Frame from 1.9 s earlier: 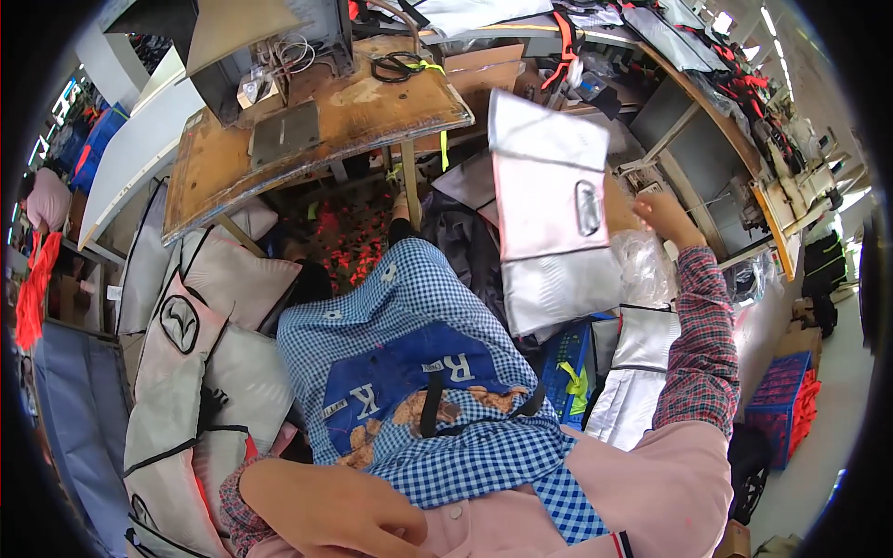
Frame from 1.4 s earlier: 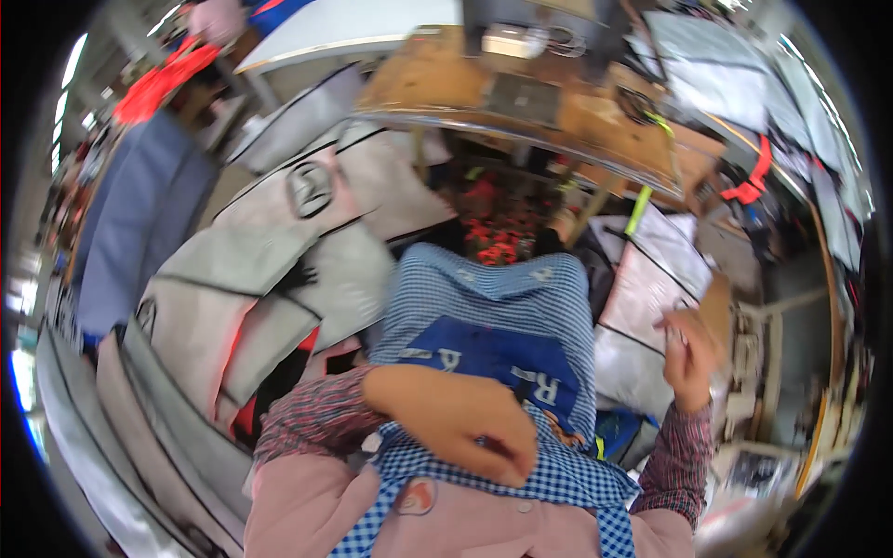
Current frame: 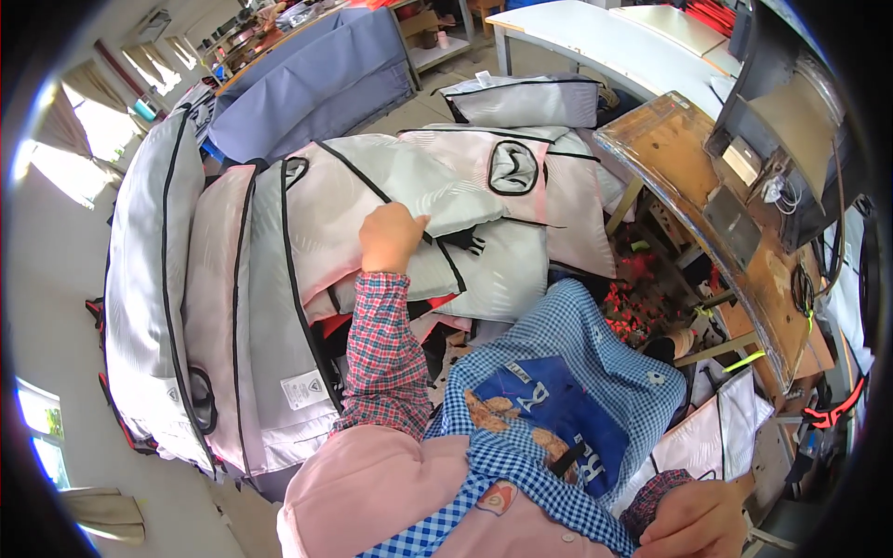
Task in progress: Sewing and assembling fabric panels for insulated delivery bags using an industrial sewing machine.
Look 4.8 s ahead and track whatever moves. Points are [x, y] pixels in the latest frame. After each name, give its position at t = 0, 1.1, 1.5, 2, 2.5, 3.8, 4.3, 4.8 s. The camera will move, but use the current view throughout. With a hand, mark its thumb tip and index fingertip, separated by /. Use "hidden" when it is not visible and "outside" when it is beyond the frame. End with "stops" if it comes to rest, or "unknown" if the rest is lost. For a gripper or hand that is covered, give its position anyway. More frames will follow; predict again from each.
silver-pink fabric cover with black trim and oval sleeve: [509, 174] [509, 174] [509, 174] [509, 174] [512, 169] [490, 185] [544, 248] [592, 315]
gray-pink fabric cover with black trim: [363, 202] [367, 196] [397, 197] [423, 199] stops
left hand: [425, 222]/[402, 228] [451, 200]/[441, 206] [495, 220]/[480, 222] [547, 229]/[549, 213] [544, 223]/[541, 222] [478, 163]/[480, 163] [578, 357]/[595, 350] [613, 492]/[632, 489]
right hand: outside [641, 358]/[637, 331] [645, 357]/[641, 341] [642, 374]/[638, 362] [637, 376]/[633, 364] [635, 334]/[635, 321] [629, 241]/[656, 207] [649, 284]/[645, 267]

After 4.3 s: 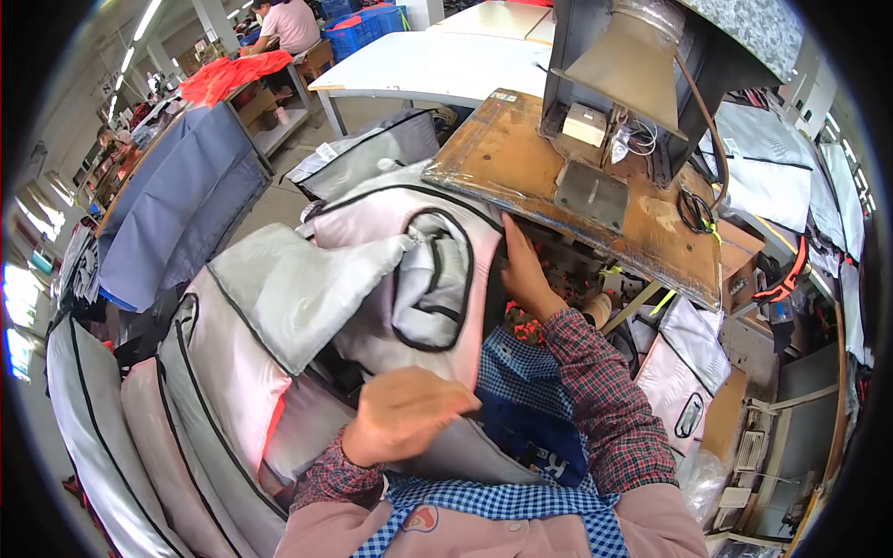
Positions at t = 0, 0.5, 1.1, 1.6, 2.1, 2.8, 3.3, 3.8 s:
silver-pink fabric cover with black trim and oval sleeve: [419, 300] [486, 348] [513, 375] [524, 342] [527, 305] [525, 298] [518, 304] [504, 381]
left hand: [458, 414]/[468, 404] [574, 491]/[591, 480] [553, 264]/[539, 254] [553, 214]/[535, 215] [567, 178]/[546, 177] [565, 162]/[545, 161] [544, 166]/[518, 171] [539, 223]/[527, 213]
right hand: [494, 259]/[507, 217] [526, 293]/[516, 280] [568, 301]/[567, 279] [610, 199]/[599, 210] [609, 176]/[612, 193] [607, 163]/[603, 169] [637, 191]/[633, 197] [530, 342]/[516, 334]

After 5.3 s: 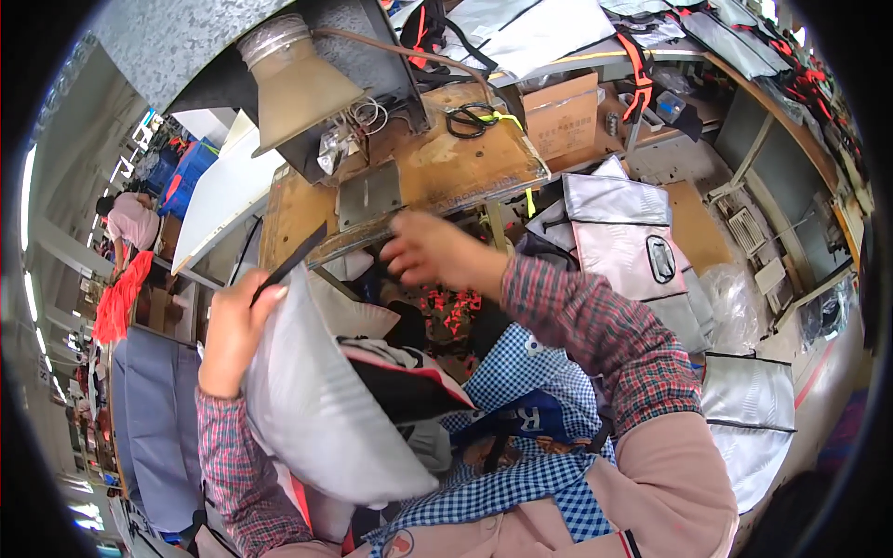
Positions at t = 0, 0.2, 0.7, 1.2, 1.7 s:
silver-pink fabric cover with black trim and oval sleeve: [342, 398] [339, 368] [355, 318] [366, 290] [371, 284]
left hand: [274, 296]/[262, 289] [297, 264]/[283, 255] [323, 231]/[310, 219] [333, 205]/[321, 202] [330, 199]/[316, 196]
right hand: [387, 266]/[379, 278] [383, 203]/[381, 231] [342, 191]/[353, 203] [355, 174]/[362, 184] [349, 165]/[354, 175]

